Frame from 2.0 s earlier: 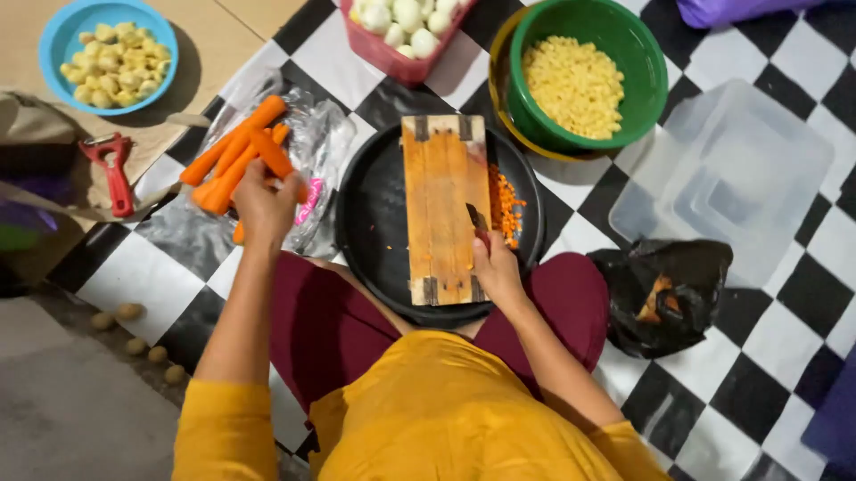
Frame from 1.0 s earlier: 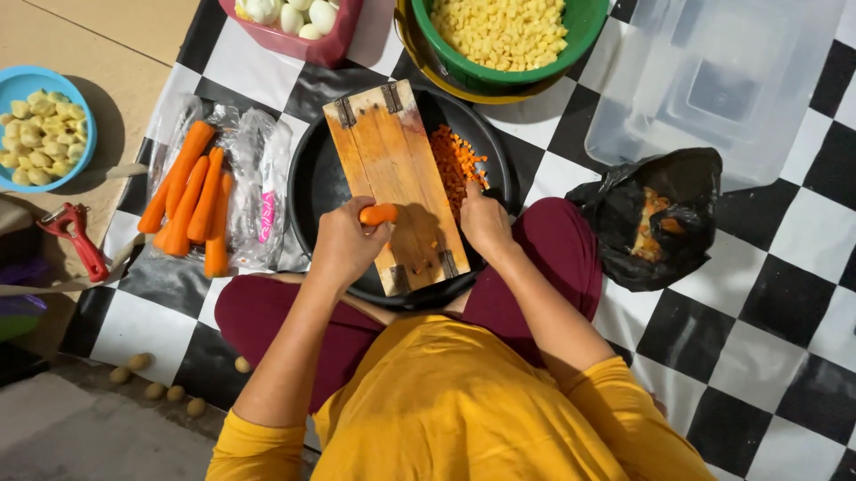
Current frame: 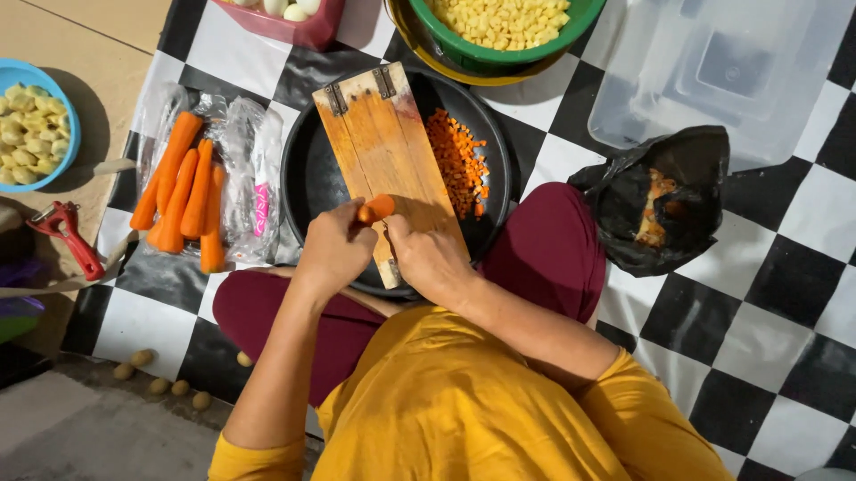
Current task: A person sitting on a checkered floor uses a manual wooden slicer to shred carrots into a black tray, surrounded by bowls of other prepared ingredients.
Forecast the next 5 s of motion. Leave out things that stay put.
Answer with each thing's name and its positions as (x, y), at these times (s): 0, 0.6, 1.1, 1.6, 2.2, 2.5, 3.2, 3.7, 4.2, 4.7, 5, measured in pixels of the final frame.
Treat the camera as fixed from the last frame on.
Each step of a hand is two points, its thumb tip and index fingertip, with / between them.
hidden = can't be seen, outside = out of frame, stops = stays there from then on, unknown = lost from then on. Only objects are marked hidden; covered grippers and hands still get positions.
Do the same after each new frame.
small kitchen knife: hidden (382, 220) (391, 215) (401, 210) (388, 212) (383, 212) (372, 213) (384, 211) hidden hidden hidden
peeled carrot: (376, 208) (380, 209) (382, 210) (364, 199) (381, 210) (381, 207) (381, 208) (378, 208) (375, 206) (376, 201) (358, 181)
left hand: (367, 233)/(365, 205) (365, 211)/(361, 204) (368, 212)/(366, 205) (328, 183)/(338, 191) (361, 207)/(365, 201) (361, 207)/(360, 202) (362, 209)/(360, 200) (360, 209)/(364, 198) (362, 206)/(368, 204) (381, 203)/(368, 187) (343, 144)/(338, 153)
right hand: (397, 241)/(403, 234) (410, 239)/(406, 225) (411, 232)/(417, 242) (409, 229)/(416, 239) (395, 201)/(407, 247) (401, 251)/(397, 238) (405, 247)/(403, 235) (389, 201)/(403, 248) (374, 196)/(397, 223) (417, 246)/(420, 249) (413, 238)/(417, 230)

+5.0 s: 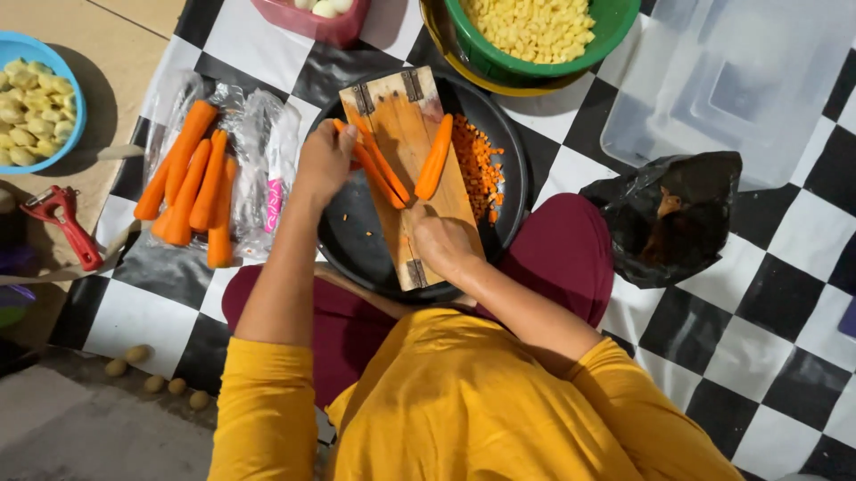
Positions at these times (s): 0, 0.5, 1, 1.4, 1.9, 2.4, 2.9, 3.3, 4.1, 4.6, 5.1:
peeled carrot: (370, 168) (376, 205) (390, 221) (392, 210) (396, 206) (398, 206) (399, 207) (398, 206) (388, 194) (320, 187) (336, 212)
left hand: (359, 130)/(352, 138) (359, 201)/(365, 191) (371, 214)/(368, 202) (373, 222)/(360, 208) (371, 226)/(360, 210) (373, 222)/(365, 207) (375, 223)/(370, 206) (372, 226)/(370, 208) (403, 201)/(392, 178) (302, 164)/(294, 153) (375, 216)/(372, 207)
right hand: (421, 229)/(424, 221) (424, 231)/(424, 217) (398, 226)/(400, 239) (405, 250)/(405, 243) (408, 262)/(404, 239) (395, 231)/(399, 249) (390, 222)/(398, 224) (389, 221)/(396, 220) (402, 234)/(407, 228) (408, 226)/(415, 228) (400, 182)/(417, 173)

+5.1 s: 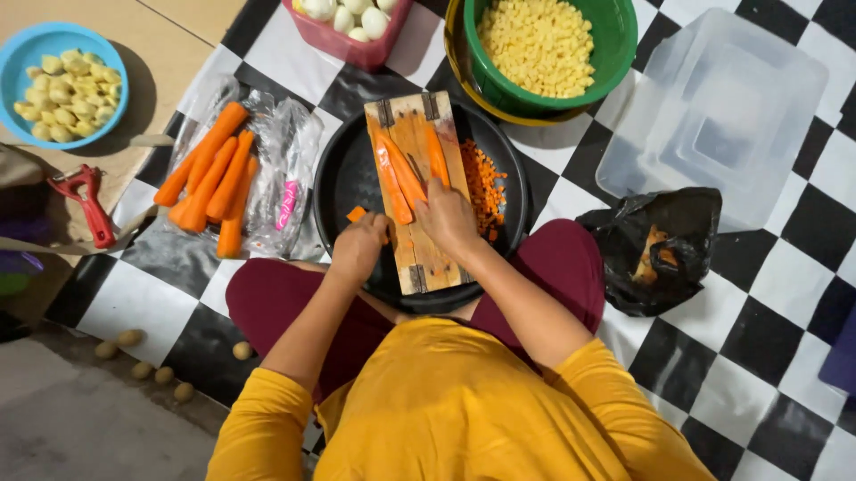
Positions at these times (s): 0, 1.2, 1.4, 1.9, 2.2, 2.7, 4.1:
small kitchen knife: hidden (426, 169) (423, 181) (447, 205) (439, 212) (402, 182) hidden
peeled carrot: (361, 219) (349, 243) stops
long carrot slice: (395, 188) (405, 214) (411, 207) (407, 193) (413, 202) (399, 179) (390, 168)
left hand: (386, 235)/(384, 226) (388, 195)/(397, 194) (415, 213)/(407, 202) (414, 189)/(399, 190) (406, 184)/(398, 185) (394, 179)/(395, 180) (389, 176)/(396, 181)
right hand: (416, 202)/(433, 195) (416, 192)/(434, 185) (422, 201)/(432, 200) (439, 227)/(449, 228) (438, 223)/(447, 232) (411, 186)/(419, 196) (397, 166)/(406, 193)

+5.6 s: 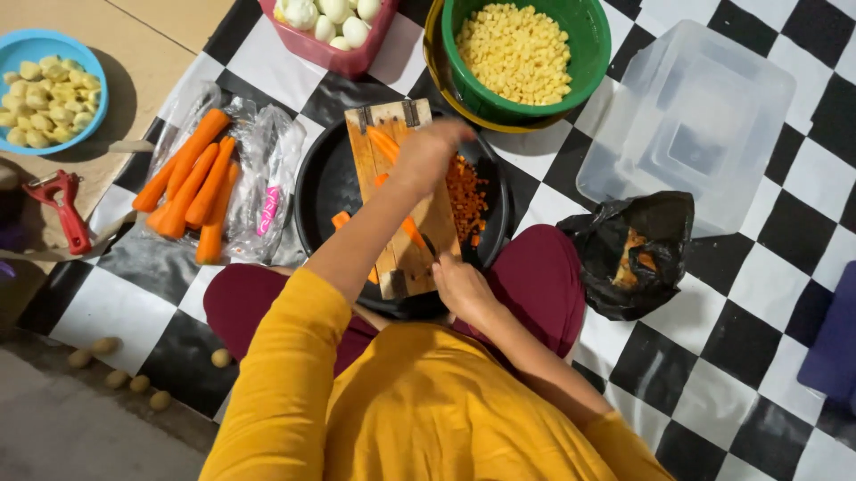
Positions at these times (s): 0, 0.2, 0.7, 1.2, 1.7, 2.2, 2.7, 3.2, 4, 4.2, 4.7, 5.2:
small kitchen knife: (432, 250) (394, 222) (409, 210) (380, 190) (387, 201) (417, 234) (373, 183) (413, 242) (426, 227) (429, 227) (425, 170) (431, 151)
long carrot slice: hidden (373, 139) (383, 209) (378, 197) (384, 197) (393, 210) (377, 182) (389, 205) (391, 232) (389, 207) (399, 193) (404, 177)
long carrot slice: (409, 226) (409, 226) (409, 226) (409, 226) (409, 226) (409, 226) (409, 226) (409, 226) (409, 226) (409, 226) (402, 205) (409, 171)
left hand: (453, 139)/(469, 132) (361, 123)/(359, 110) (371, 195)/(360, 189) (373, 183)/(371, 191) (379, 193)/(374, 191) (375, 192)/(373, 185) (372, 190)/(375, 187) (374, 193)/(370, 182) (380, 194)/(362, 174) (387, 194)/(354, 169) (413, 195)/(381, 188) (408, 201)/(396, 188)
right hand: (435, 265)/(446, 275) (409, 243)/(415, 247) (410, 225)/(423, 230) (389, 187)/(396, 214) (402, 203)/(404, 226) (408, 247)/(424, 247) (380, 183)/(383, 204) (424, 264)/(424, 264) (421, 247)/(433, 247) (427, 248)/(438, 247) (418, 200)/(436, 193) (426, 181)/(444, 173)

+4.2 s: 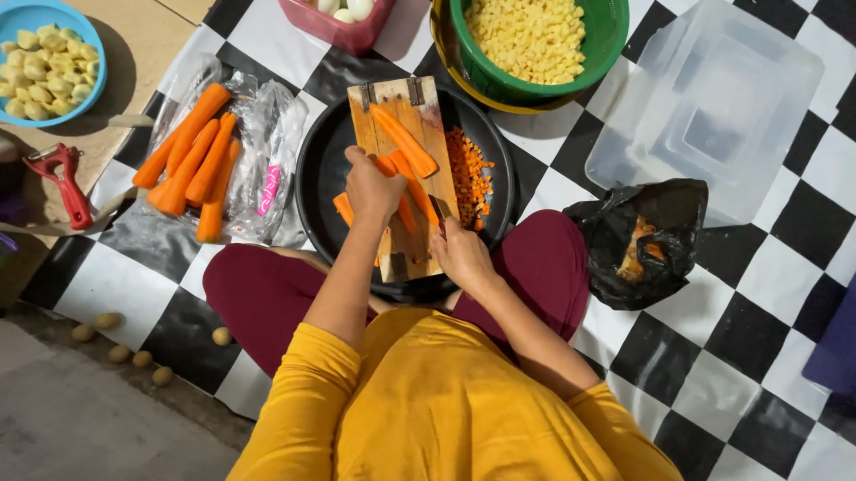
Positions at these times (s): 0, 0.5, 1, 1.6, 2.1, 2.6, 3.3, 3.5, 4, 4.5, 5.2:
small kitchen knife: (437, 215) (435, 156) (441, 138) (437, 170) (426, 162) (437, 173) (440, 176) (426, 168) (448, 188) (422, 166) (427, 184)
long carrot slice: (397, 194) (407, 180) (413, 164) (410, 173) (415, 170) (415, 172) (419, 174) (416, 175) (418, 171) (413, 173) (410, 173)
long carrot slice: (416, 188) (419, 191) (424, 157) (425, 169) (428, 158) stops
left hand: (395, 181)/(362, 153) (421, 182)/(390, 174) (416, 188)/(404, 175) (415, 186)/(396, 178) (405, 187)/(399, 175) (407, 186)/(400, 177) (408, 187)/(402, 179) (408, 188)/(402, 179) (406, 182)/(401, 172) stops
right hand: (434, 237)/(445, 236) (427, 187)/(445, 181) (436, 168)/(454, 161) (445, 185)/(461, 191) (436, 184)/(450, 183) (448, 197)/(458, 197) (448, 202)/(461, 203) (439, 193)/(450, 194) (460, 209)/(469, 214) (437, 190)/(448, 191) (445, 205)/(450, 206)

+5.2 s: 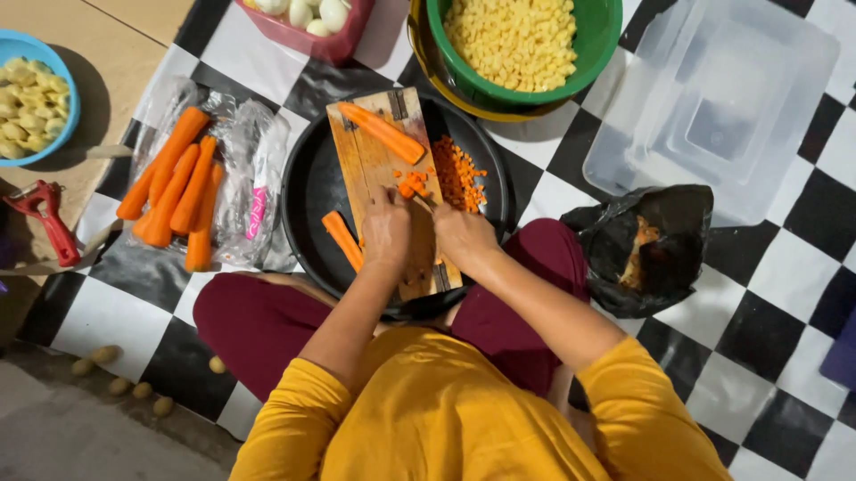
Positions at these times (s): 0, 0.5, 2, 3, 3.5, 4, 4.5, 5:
small kitchen knife: (423, 202) (414, 197) (409, 202) (419, 214) (402, 206) (414, 214) (414, 217) (393, 206)
long carrot slice: (404, 192) (404, 194) (401, 201) (400, 202) (396, 206) (397, 207) (393, 208) hidden
long carrot slice: (408, 194) (407, 195) (404, 202) (403, 204) (398, 207) (400, 208) (395, 209) hidden
left hand: (394, 203)/(392, 192) (393, 205)/(392, 196) (394, 213)/(393, 193) (404, 221)/(389, 203) (394, 215)/(389, 200) (402, 220)/(388, 204) (381, 207)/(385, 219) (386, 221)/(382, 208)
right hand: (443, 222)/(448, 222) (429, 212)/(436, 215) (424, 225)/(431, 217) (434, 235)/(441, 232) (412, 222)/(421, 225) (420, 235)/(438, 238) (427, 234)/(437, 237) (409, 225)/(416, 228)

